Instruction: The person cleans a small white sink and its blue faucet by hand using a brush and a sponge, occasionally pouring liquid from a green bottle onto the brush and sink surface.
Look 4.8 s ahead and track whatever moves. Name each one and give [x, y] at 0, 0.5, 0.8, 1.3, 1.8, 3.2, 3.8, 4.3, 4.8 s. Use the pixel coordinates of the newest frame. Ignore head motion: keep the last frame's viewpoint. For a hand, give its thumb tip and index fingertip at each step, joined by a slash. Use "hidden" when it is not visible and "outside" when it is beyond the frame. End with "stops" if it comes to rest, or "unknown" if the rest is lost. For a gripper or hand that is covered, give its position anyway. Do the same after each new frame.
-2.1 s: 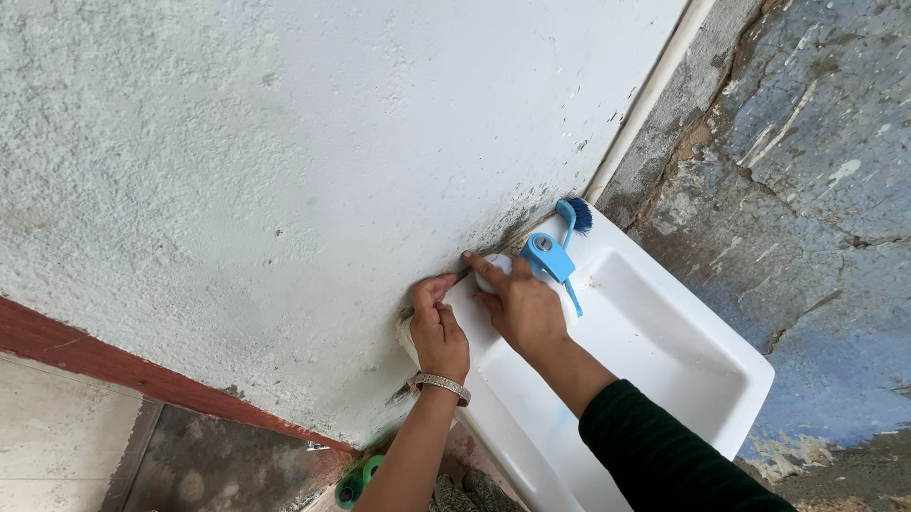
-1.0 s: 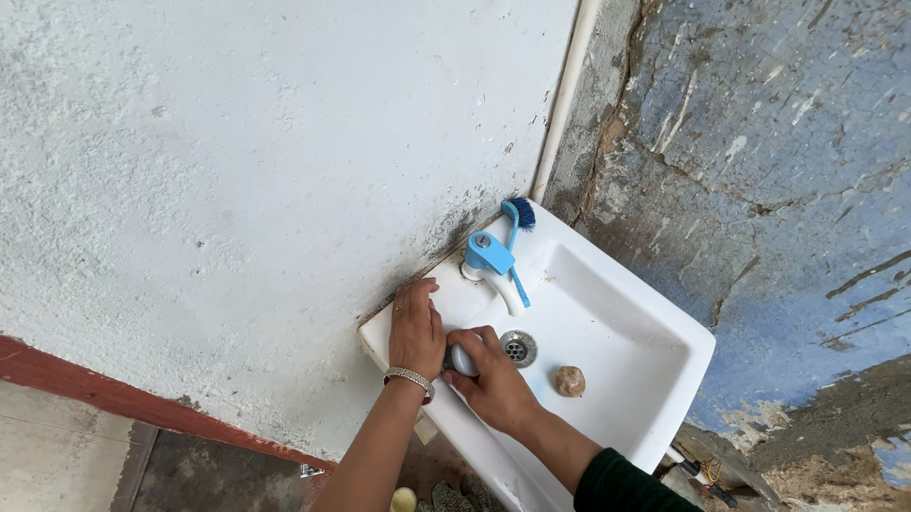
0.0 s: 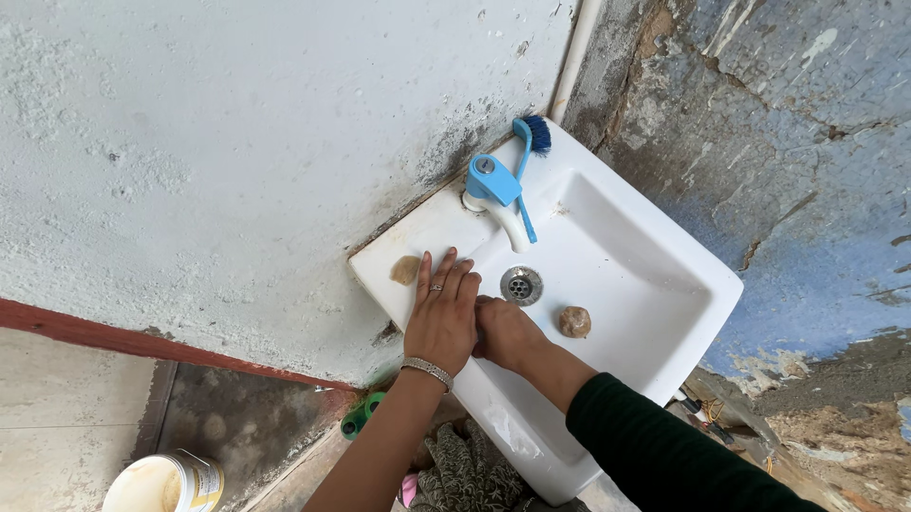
small grey-lidded container: [493, 345] [517, 364] stops
blue scrub brush: [522, 164] [522, 164] [525, 178] [552, 235] [441, 333] hidden [459, 314] stops
green plastic bottle: [353, 422] [353, 422] [353, 422] [353, 422] [353, 422] [303, 387] [234, 423] [170, 481] [426, 312]
black bottle cap: [349, 428] [349, 428] [349, 428] [349, 428] [349, 428] hidden hidden [58, 444] [210, 132]
left hand: [468, 301]/[474, 283] [479, 319]/[486, 292] [472, 297]/[475, 260] [454, 313]/[454, 285] [392, 391]/[393, 372] [291, 417]/[287, 390] [250, 418]/[228, 401] [165, 441]/[108, 408] [325, 181]/[272, 136]
right hand: [477, 356]/[474, 332] [562, 264]/[571, 271] [526, 232]/[526, 256] [547, 300]/[537, 322] [414, 393]/[437, 386] [304, 395]/[300, 389] [229, 410]/[235, 396] [79, 447]/[130, 422] [360, 446]/[392, 160]

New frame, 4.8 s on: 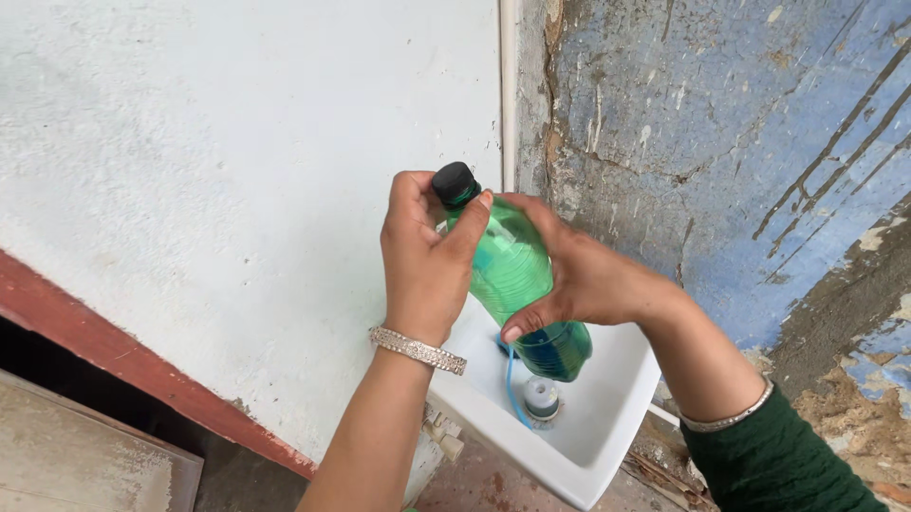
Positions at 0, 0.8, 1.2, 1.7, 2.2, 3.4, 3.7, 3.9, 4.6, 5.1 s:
blue scrub brush: [508, 377] [508, 377] [500, 357] [509, 371] stops
green plastic bottle: [515, 282] [589, 299] [596, 305] [618, 290] [619, 284] [617, 281] [616, 282] [615, 281] [620, 288] [580, 289]
black bottle cap: [454, 182] hidden hidden [466, 379] stops
left hand: [485, 196]/[457, 191] [477, 313]/[463, 328] [511, 372]/[492, 371] [515, 370]/[503, 372] [519, 369]/[512, 372] [525, 371]/[514, 373] [525, 369]/[515, 371] [525, 369]/[515, 370] [527, 372]/[517, 373] [505, 372]/[504, 365]
right hand: [510, 339]/[493, 199] [586, 319]/[529, 272] [590, 326]/[535, 282] [607, 318]/[547, 279] [608, 313]/[549, 280] [605, 306]/[545, 283] [604, 309]/[545, 282] [604, 308]/[544, 284] [610, 311]/[552, 276] [578, 308]/[533, 253]

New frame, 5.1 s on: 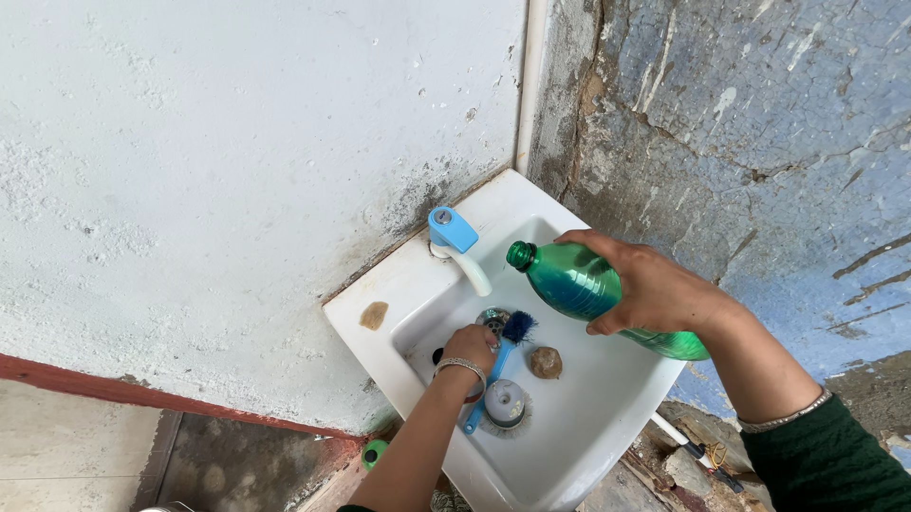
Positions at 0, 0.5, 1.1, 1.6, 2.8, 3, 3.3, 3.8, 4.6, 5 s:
green plastic bottle: [609, 299] [572, 289] [560, 300] [539, 306] outside outside outside outside [300, 461] [307, 457]
black bottle cap: [438, 356] [458, 313] [494, 233] [474, 218] outside outside outside outside hidden hidden
left hand: [492, 354]/[493, 344] [461, 357]/[459, 348] [490, 235]/[483, 227] [470, 216]/[461, 218] outside outside outside outside [290, 476]/[294, 470] [296, 476]/[303, 463]
right hand: [597, 341]/[559, 244] [557, 330]/[534, 235] [540, 334]/[523, 232] [516, 343]/[505, 227] outside/[264, 457] outside/[205, 504] outside outside [292, 500]/[307, 461] [302, 492]/[315, 454]

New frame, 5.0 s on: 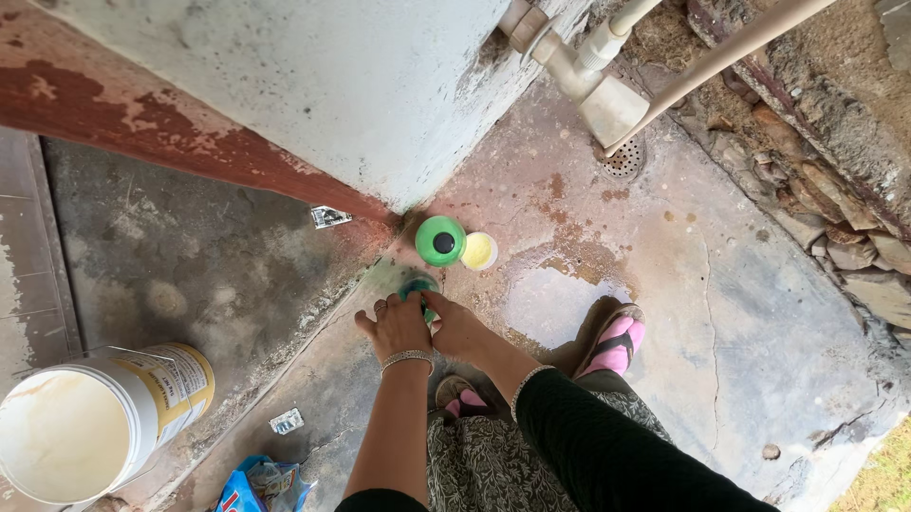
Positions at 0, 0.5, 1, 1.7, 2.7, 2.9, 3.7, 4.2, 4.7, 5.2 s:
green plastic bottle: [419, 294] [442, 289] hidden hidden hidden hidden hidden hidden hidden hidden
left hand: [414, 321]/[416, 303] [437, 293]/[433, 270] unknown
right hand: [430, 339]/[425, 290] [455, 308]/[449, 267] unknown

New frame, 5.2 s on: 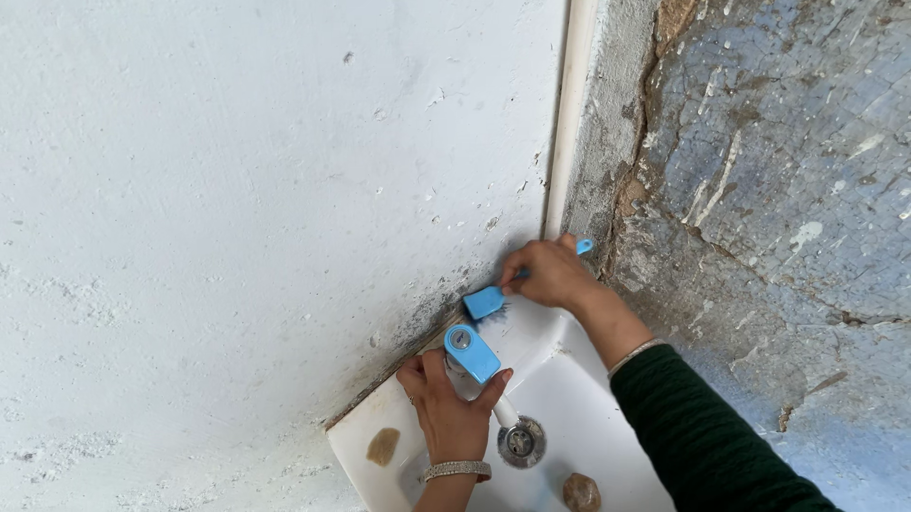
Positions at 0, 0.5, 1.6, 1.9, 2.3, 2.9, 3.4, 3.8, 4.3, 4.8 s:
blue scrub brush: [507, 290] [466, 319] [530, 290] [527, 298] [533, 305] [535, 315] [527, 346] [506, 278] [415, 314] [431, 317]
left hand: [509, 378]/[449, 349] [509, 380]/[449, 349] [510, 387]/[452, 358] [511, 382]/[450, 353] [510, 379]/[453, 336] [508, 375]/[454, 330] [507, 373]/[456, 330] [418, 365]/[420, 358] [372, 378]/[370, 327] [398, 360]/[419, 324]
right hand: [507, 297]/[508, 294] [479, 318]/[478, 313] [527, 297]/[529, 292] [531, 305]/[528, 300] [537, 312]/[537, 307] [536, 326]/[535, 319] [522, 359]/[520, 348] [506, 288]/[500, 275] [438, 314]/[437, 317] [456, 285]/[460, 304]

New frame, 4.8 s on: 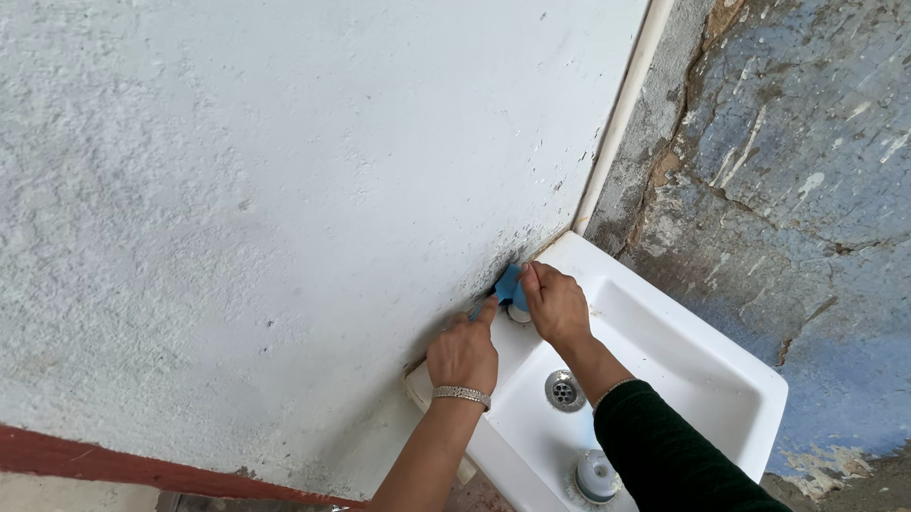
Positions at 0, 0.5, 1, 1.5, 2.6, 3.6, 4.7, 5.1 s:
blue scrub brush: [495, 296] [508, 295] [491, 314] [493, 314] [526, 342] [511, 320] [527, 352] [526, 283]
left hand: [475, 334]/[489, 302] [497, 323]/[509, 295] [478, 344]/[483, 323] [477, 342]/[477, 320] [506, 412]/[500, 404] [485, 318]/[482, 306] [482, 313]/[479, 303] [480, 298]/[492, 293]
right hand: [526, 266]/[523, 284] [527, 272]/[525, 280] [524, 269]/[523, 275] [532, 253]/[532, 269] [524, 370]/[512, 382] [508, 324]/[509, 350] [521, 354]/[525, 384] [524, 297]/[502, 292]

